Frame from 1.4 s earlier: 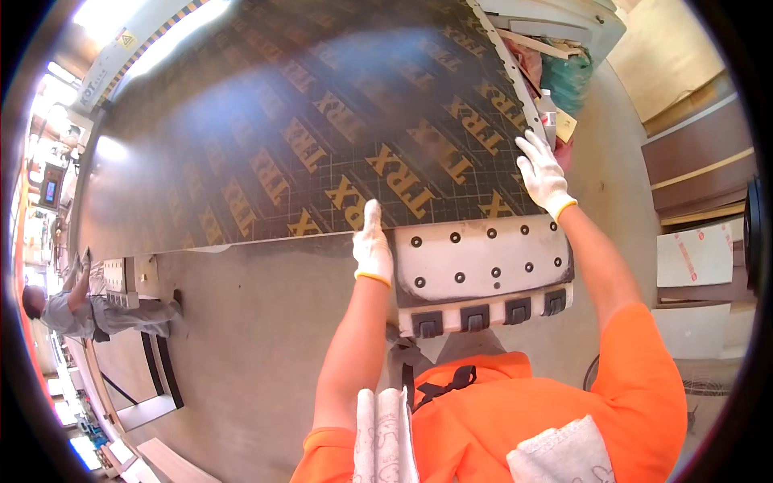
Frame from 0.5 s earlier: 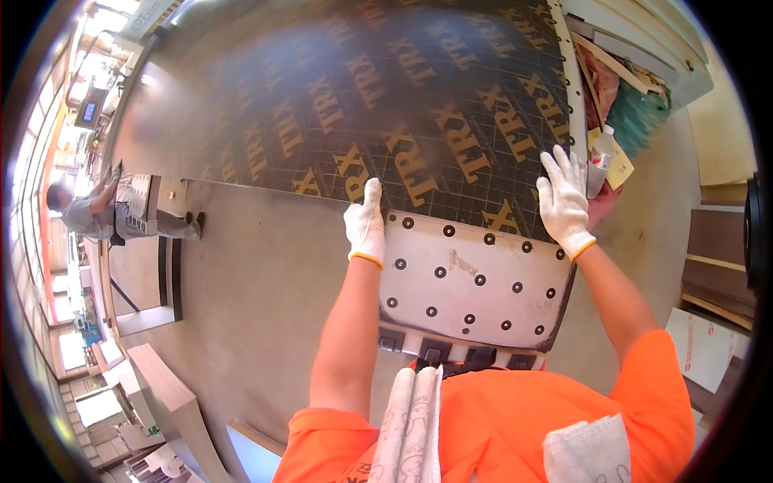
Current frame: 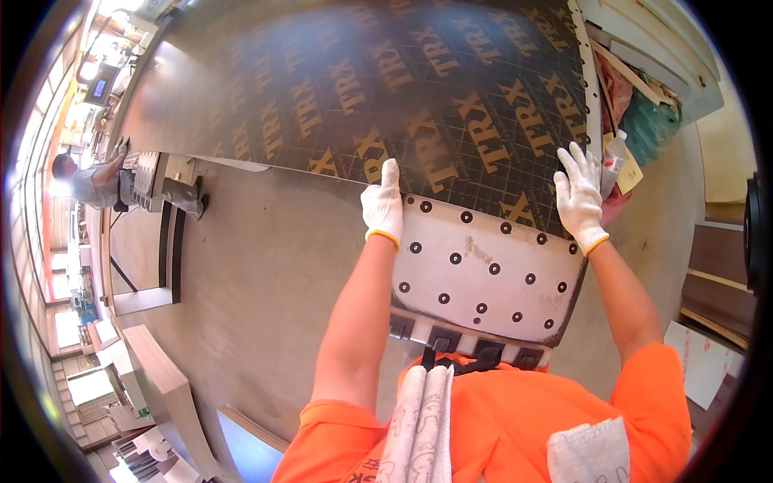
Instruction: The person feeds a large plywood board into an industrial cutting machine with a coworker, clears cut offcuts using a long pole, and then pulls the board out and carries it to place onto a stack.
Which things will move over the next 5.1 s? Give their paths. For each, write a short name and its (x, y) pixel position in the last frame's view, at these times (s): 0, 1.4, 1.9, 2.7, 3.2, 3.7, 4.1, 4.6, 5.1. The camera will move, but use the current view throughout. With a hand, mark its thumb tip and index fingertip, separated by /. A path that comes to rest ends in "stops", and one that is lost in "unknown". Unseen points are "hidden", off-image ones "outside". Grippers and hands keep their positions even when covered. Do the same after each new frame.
large black plywood board with gold TRX print: (356, 70) (343, 46) (338, 25) (351, 29) stops
left hand: (393, 158)/(395, 197) (392, 159)/(397, 192) (393, 160)/(397, 194) (394, 159)/(401, 193) (397, 158)/(402, 190) (405, 191)/(404, 207) (301, 353)/(307, 366) (263, 291)/(274, 292) (226, 288)/(239, 295)

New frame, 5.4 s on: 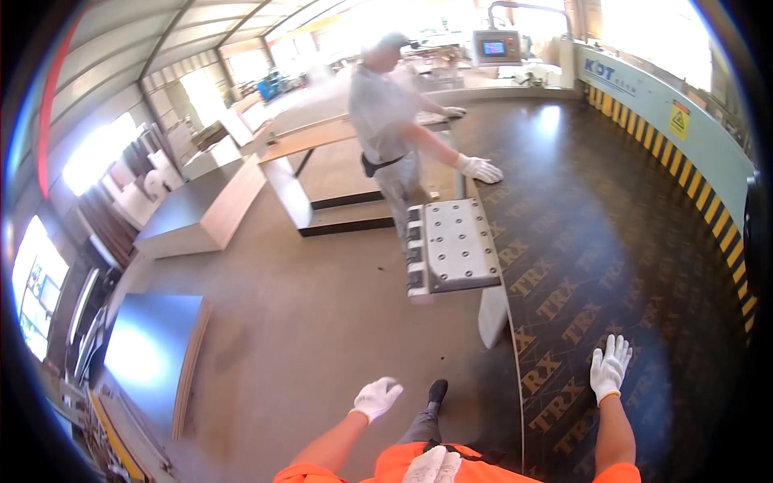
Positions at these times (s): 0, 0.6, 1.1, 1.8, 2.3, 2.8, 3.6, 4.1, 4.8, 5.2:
left hand: (401, 388)/(394, 384) (512, 258)/(511, 236) (509, 258)/(510, 239) (509, 259)/(511, 239) (509, 258)/(511, 238) (540, 300)/(538, 272) (541, 310)/(539, 285) stops
right hand: (601, 352)/(615, 338) (617, 391)/(634, 386) (630, 374)/(645, 371) (633, 372)/(648, 370) (632, 371)/(646, 369) (633, 350)/(646, 341) (652, 349)/(650, 343) (632, 329)/(623, 321) (626, 327)/(616, 321) (609, 323)/(598, 320)

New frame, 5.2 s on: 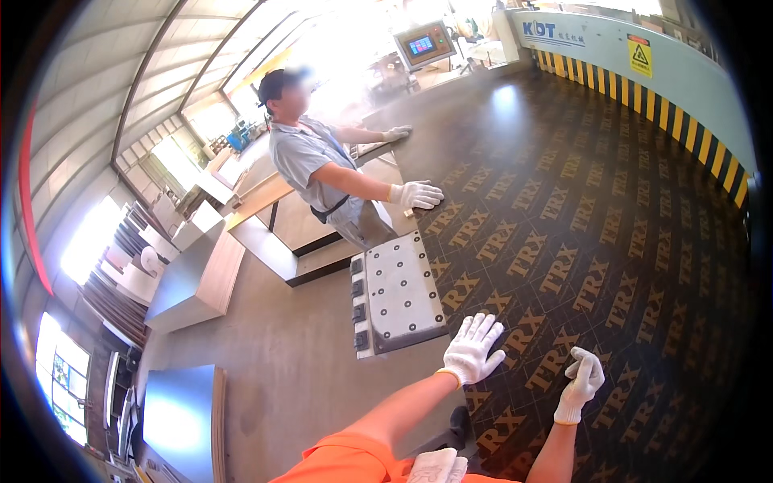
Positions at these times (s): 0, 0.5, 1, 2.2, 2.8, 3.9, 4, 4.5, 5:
large black plywood board with gold TRX print: (574, 235) (574, 235) (574, 235) (574, 235) (574, 235) (611, 266) (610, 264) (598, 259) (637, 288)
right hand: (590, 354)/(577, 352) (575, 366)/(576, 356) outside/(569, 478) outside outside outside outside outside outside/(560, 482)

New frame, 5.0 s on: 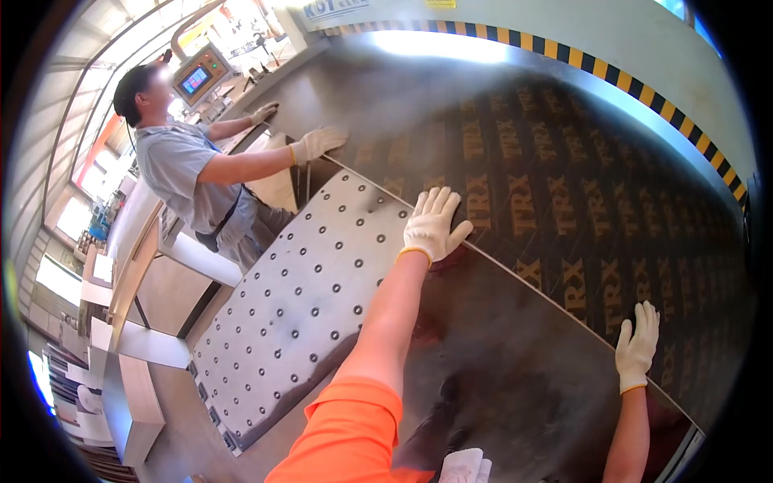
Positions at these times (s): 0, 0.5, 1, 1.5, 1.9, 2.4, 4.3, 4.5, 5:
large black plywood board with gold TRX print: (568, 151) (566, 125) (562, 99) (549, 89) (546, 87) (550, 93) hidden hidden hidden
left hand: (468, 224)/(454, 193) (480, 207)/(468, 175) (472, 206)/(463, 175) (472, 206)/(464, 177) (475, 206)/(466, 178) (473, 211)/(462, 181) (472, 402)/(467, 400) (444, 456)/(445, 457) (314, 404)/(314, 413)
right hand: (632, 322)/(643, 305) (652, 251)/(658, 241) (609, 149)/(621, 139) (607, 119)/(620, 113) (609, 109)/(622, 117) (618, 116)/(622, 125) (484, 175)/(478, 152) (473, 209)/(466, 182) (471, 211)/(465, 194)

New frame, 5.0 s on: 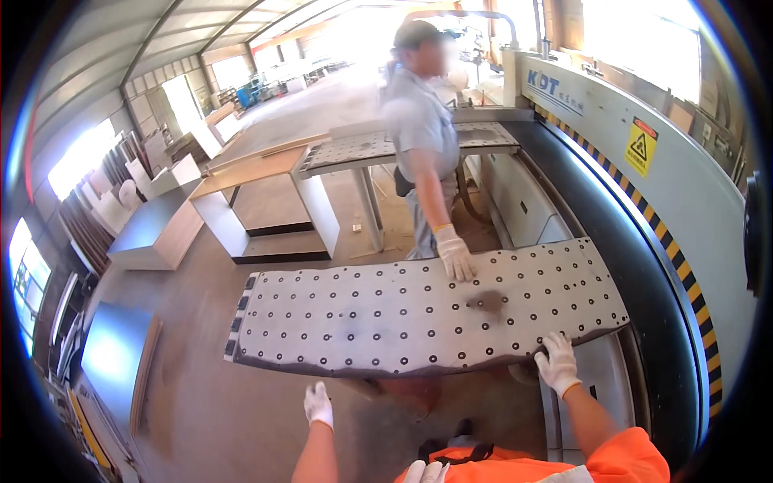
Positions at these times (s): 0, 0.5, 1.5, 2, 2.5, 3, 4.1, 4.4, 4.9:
left hand: (321, 383)/(312, 386) (309, 359)/(302, 377) (311, 358)/(302, 382) (308, 358)/(294, 382) (310, 360)/(294, 383) (311, 360)/(294, 382) (315, 353)/(293, 382) stops
right hand: (539, 355)/(546, 340) (557, 337)/(567, 321) (425, 332)/(445, 321) (441, 335)/(462, 332) (511, 298)/(521, 305) (557, 326)/(560, 319) stops

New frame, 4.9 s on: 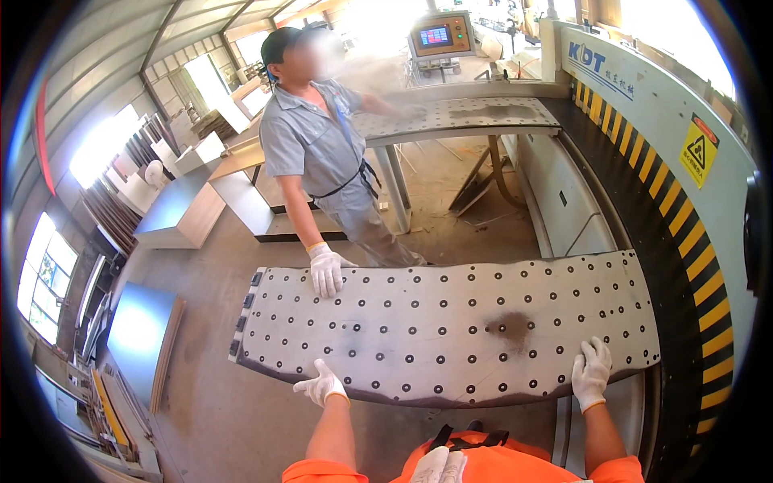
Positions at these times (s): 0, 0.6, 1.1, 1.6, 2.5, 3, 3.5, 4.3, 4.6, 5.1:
left hand: (319, 361)/(293, 390) (315, 364)/(293, 389) (313, 362)/(294, 386) (310, 364)/(289, 389) (312, 364)/(303, 384) (314, 365)/(292, 388) (314, 364)/(292, 388) (356, 436)/(346, 427) outside (416, 475)/(411, 470)
right hand: (582, 359)/(586, 346) (582, 358)/(587, 347) (582, 358)/(586, 347) (581, 359)/(586, 348) (581, 358)/(585, 347) (582, 359)/(586, 348) (583, 358)/(588, 347) outside/(528, 475) outside outside

